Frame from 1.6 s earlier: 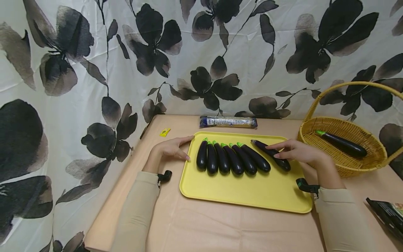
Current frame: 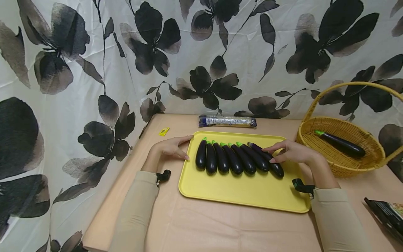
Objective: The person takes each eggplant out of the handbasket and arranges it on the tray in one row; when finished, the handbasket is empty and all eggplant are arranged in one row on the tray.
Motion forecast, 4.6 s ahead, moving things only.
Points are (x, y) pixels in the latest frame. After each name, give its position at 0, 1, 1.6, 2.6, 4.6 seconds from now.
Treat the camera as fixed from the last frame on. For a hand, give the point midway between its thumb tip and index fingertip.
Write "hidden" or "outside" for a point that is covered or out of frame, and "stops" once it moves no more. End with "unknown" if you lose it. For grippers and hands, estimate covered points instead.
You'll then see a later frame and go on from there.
dark eggplant with green stem: (342, 144) (342, 144) (342, 144) (342, 144) (331, 140)
right hand: (266, 156) (267, 156) (266, 156) (308, 127) (327, 138)

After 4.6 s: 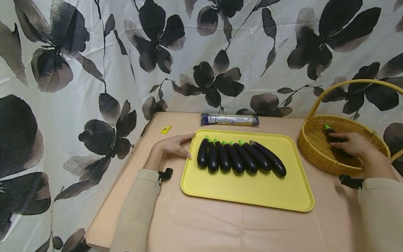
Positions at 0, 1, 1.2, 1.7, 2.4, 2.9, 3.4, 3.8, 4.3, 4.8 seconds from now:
dark eggplant with green stem: (336, 139) (330, 133) (328, 131) (324, 128) (307, 132) (299, 133) (288, 140) (284, 148) (283, 153) hidden
right hand: (330, 137) (325, 127) (324, 125) (320, 123) (302, 127) (294, 128) (282, 138) (278, 147) (276, 152) unknown

